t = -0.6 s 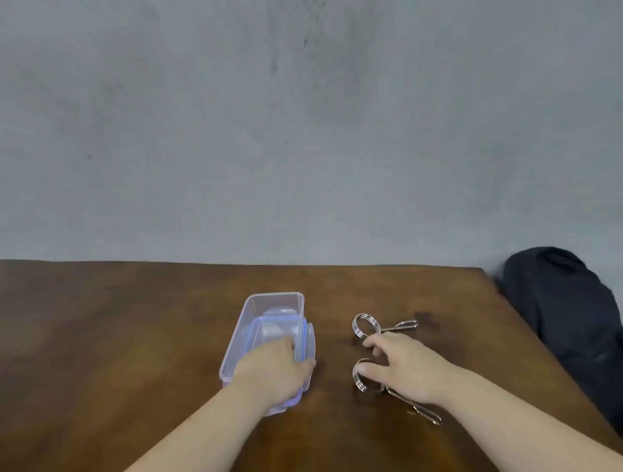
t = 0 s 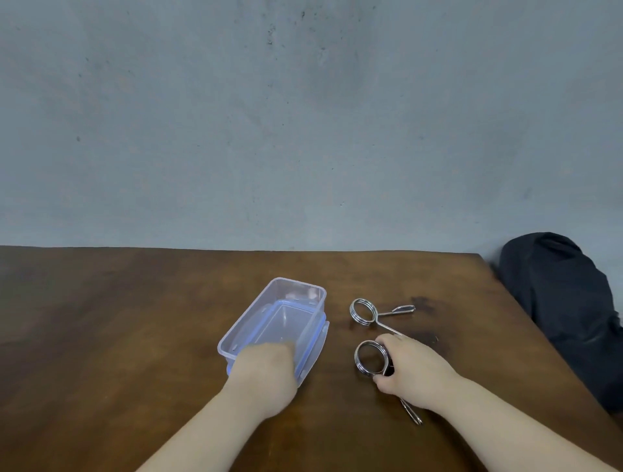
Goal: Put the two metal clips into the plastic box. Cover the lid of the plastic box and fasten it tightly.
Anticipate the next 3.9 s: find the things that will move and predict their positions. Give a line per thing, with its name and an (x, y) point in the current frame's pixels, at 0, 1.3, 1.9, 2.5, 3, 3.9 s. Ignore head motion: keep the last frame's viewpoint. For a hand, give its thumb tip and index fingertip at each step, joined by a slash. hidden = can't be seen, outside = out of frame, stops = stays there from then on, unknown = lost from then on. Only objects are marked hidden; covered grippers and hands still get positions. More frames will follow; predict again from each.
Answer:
clear plastic box: (274, 329) (345, 359) (346, 357) (349, 358) (358, 349) (354, 347)
clear lid with blue rim: (282, 346) (332, 375) (337, 358) stops
metal spring clip: (389, 368) (324, 353) (329, 332) stops
metal spring clip: (382, 316) (382, 316) (382, 316) (401, 315) (356, 318) (355, 342)
left hand: (280, 363)/(284, 364) (292, 376)/(306, 381) (308, 395)/(302, 329) (314, 393)/(308, 335) (323, 384)/(317, 329) (321, 382)/(304, 316)
right hand: (374, 380)/(376, 359) (327, 363)/(336, 361) (392, 312)/(383, 295) (391, 324)/(395, 315) (353, 331)/(339, 310) (346, 381)/(363, 370)

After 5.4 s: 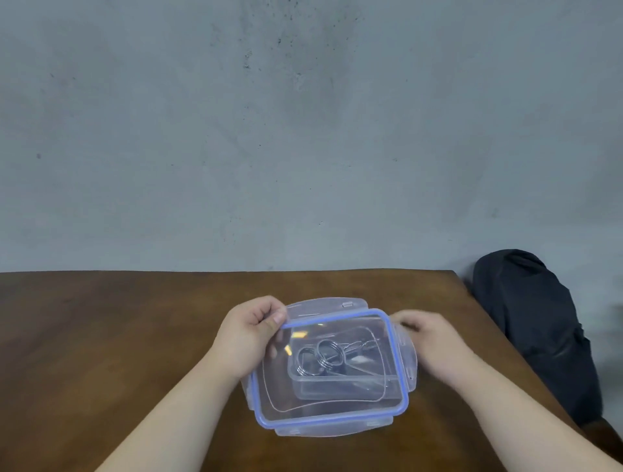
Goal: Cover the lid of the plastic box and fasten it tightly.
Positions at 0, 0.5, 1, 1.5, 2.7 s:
clear lid with blue rim: (329, 368) (354, 346) (351, 345) (352, 346) (351, 350)
left hand: (281, 315)/(281, 330) (303, 309)/(305, 315) (297, 320)/(302, 328) (296, 321)/(300, 321) (331, 396)/(337, 314)
right hand: (387, 335)/(379, 343) (391, 302)/(386, 317) (384, 311)/(380, 322) (388, 315)/(382, 316) (382, 401)/(358, 316)

